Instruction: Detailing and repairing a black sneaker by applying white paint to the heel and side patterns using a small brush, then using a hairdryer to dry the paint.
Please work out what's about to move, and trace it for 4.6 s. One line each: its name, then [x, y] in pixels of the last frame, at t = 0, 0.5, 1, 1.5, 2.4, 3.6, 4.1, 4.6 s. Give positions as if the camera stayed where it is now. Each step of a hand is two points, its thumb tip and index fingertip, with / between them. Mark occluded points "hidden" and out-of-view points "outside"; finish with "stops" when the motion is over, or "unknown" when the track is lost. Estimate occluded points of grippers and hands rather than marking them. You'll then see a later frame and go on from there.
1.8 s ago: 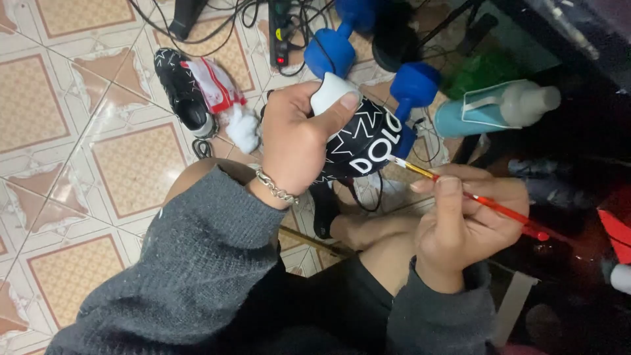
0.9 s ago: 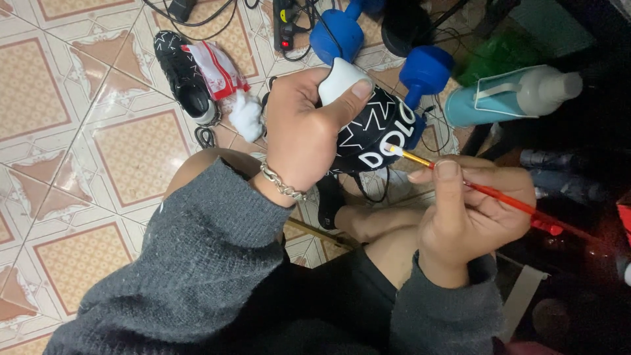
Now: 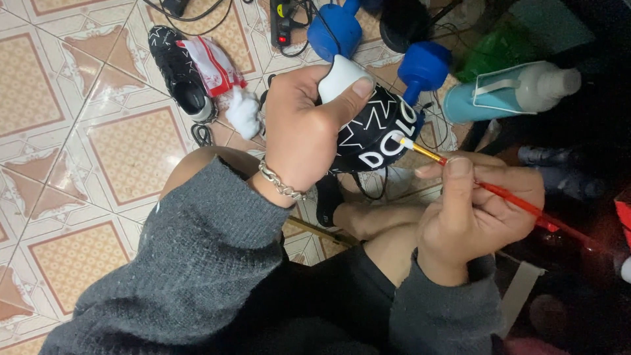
red-handled paintbrush: [498, 191] [505, 195] [514, 200] [511, 207] [518, 213] [520, 218] [516, 223] [495, 231]
left hand: [361, 87]/[362, 95] [359, 87]/[362, 93] [361, 86]/[362, 96] [361, 84]/[363, 95] [360, 83]/[361, 96] [357, 82]/[358, 91] [355, 80]/[358, 88] [349, 76]/[354, 92]
right hand: [462, 161]/[479, 170] [464, 157]/[481, 170] [467, 157]/[490, 170] [453, 163]/[484, 176] [460, 166]/[487, 179] [470, 178]/[493, 185] [456, 183]/[485, 191] [430, 185]/[465, 197]

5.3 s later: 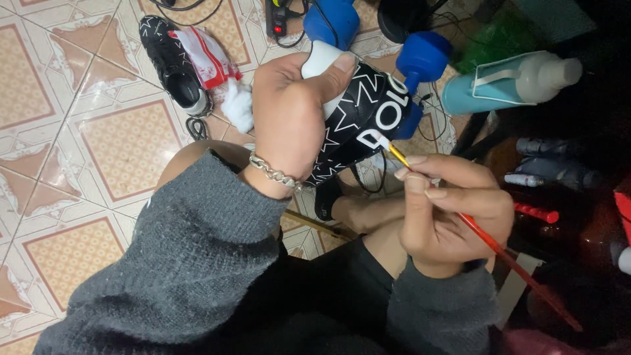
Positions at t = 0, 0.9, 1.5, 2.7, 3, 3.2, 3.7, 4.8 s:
right hand: [410, 174]/[446, 190] [419, 177]/[458, 192] [420, 172]/[457, 188] [417, 180]/[451, 195] [411, 182]/[446, 197] [412, 182]/[449, 197] [397, 178]/[434, 191] [406, 178]/[442, 193]

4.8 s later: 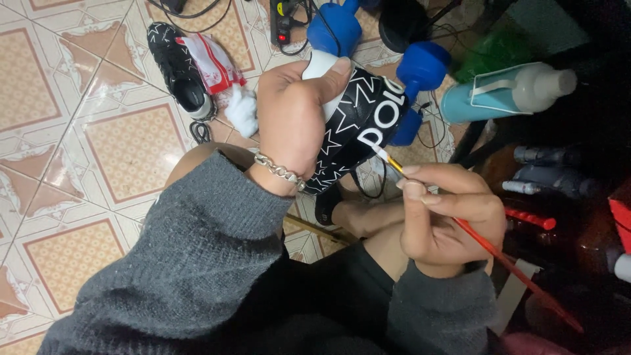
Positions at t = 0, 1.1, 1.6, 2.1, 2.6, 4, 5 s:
black star-patterned sneaker: [351, 114] [351, 107] [354, 96] [361, 81] [375, 78] [374, 75] [337, 86]
red-handled paintbrush: [476, 237] [511, 186] [487, 219] [488, 229] [503, 235] [497, 238] [566, 91]
left hand: [339, 69]/[345, 83] [345, 86]/[346, 107] [354, 92]/[355, 105] [376, 121]/[358, 148] [385, 139]/[354, 162] [379, 142]/[350, 166] [333, 128]/[340, 131]
right hand: [407, 182]/[442, 196] [496, 162]/[507, 174] [451, 174]/[481, 199] [456, 184]/[474, 213] [467, 189]/[485, 215] [455, 194]/[476, 213] [610, 8]/outside

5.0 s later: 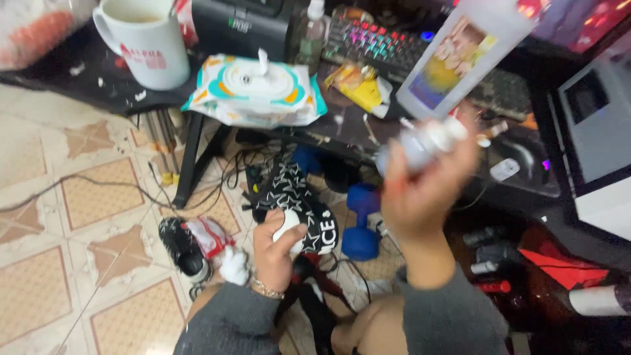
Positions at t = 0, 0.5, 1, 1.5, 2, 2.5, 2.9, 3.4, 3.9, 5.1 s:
black star-patterned sneaker: [298, 205] [298, 203] [300, 212] [304, 227] [306, 222] [311, 220] [315, 226] [316, 222] stops
red-handled paintbrush: [399, 182] [379, 292] [454, 259] [431, 126] [444, 249] [413, 248] [412, 249] [412, 250] [413, 251] [416, 254]
small translucent spray bottle: [419, 148] [365, 267] [437, 236] [415, 105] [398, 123] [398, 123] [398, 123] hidden hidden hidden
left hand: [301, 232]/[308, 233] [311, 238]/[313, 239] [307, 232]/[306, 238] [293, 223]/[303, 219] [299, 225]/[298, 215] [305, 230]/[308, 230] [318, 229]/[318, 239] stops
right hand: [399, 146]/[463, 107] [351, 272]/[363, 241] [434, 235]/[486, 218] [395, 105]/[455, 76] [485, 265]/[452, 222] [397, 242]/[403, 242] [382, 238]/[399, 244] [379, 240]/[394, 248] [382, 240]/[400, 250] [386, 242]/[402, 252]

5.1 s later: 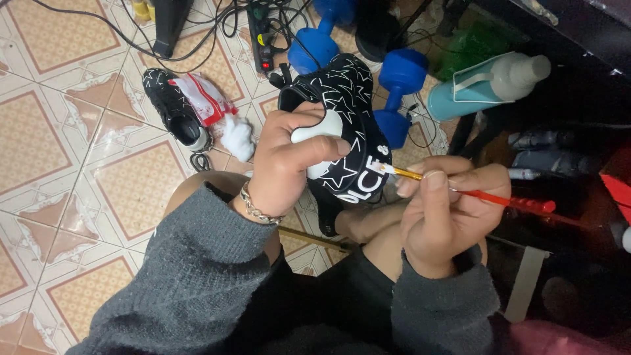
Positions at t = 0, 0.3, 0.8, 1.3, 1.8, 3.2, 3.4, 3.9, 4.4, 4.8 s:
red-handled paintbrush: [479, 195] [482, 195] [484, 194] [484, 196] [487, 198] [495, 200] [495, 200] [483, 201] [490, 201] [500, 202]
left hand: [343, 140]/[340, 156] [340, 150]/[339, 155] [342, 151]/[339, 158] [341, 152]/[339, 159] [341, 150]/[337, 159] [343, 160]/[337, 149] [344, 160]/[341, 149] [343, 160]/[334, 146] [340, 160]/[324, 129] [334, 146]/[339, 146]
right hand: [436, 170]/[456, 187] [431, 175]/[455, 179] [434, 171]/[460, 178] [437, 176]/[462, 178] [439, 179]/[466, 180] [449, 181]/[468, 186] [442, 178]/[466, 183] [433, 179]/[457, 187] [439, 177]/[461, 188] [457, 183]/[477, 189]

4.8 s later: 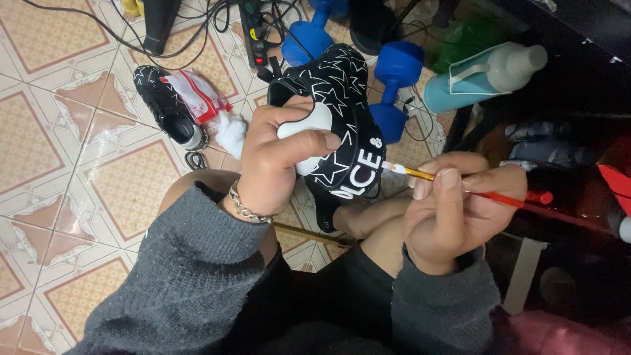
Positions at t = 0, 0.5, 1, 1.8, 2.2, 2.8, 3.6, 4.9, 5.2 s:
red-handled paintbrush: [495, 196] [498, 193] [500, 193] [492, 191] [489, 190] [497, 191] [481, 196] [468, 209] [466, 208]
left hand: [326, 144]/[332, 144] [328, 144]/[331, 146] [328, 157]/[311, 125] [330, 162]/[329, 158] [331, 163]/[328, 161] [330, 159]/[321, 166] [313, 127]/[321, 122] stops
right hand: [451, 178]/[472, 183] [443, 173]/[466, 177] [452, 174]/[477, 175] [444, 169]/[467, 176] [440, 167]/[466, 174] [445, 166]/[471, 173] [428, 172]/[452, 179] [401, 179]/[434, 187] [401, 181]/[436, 188]

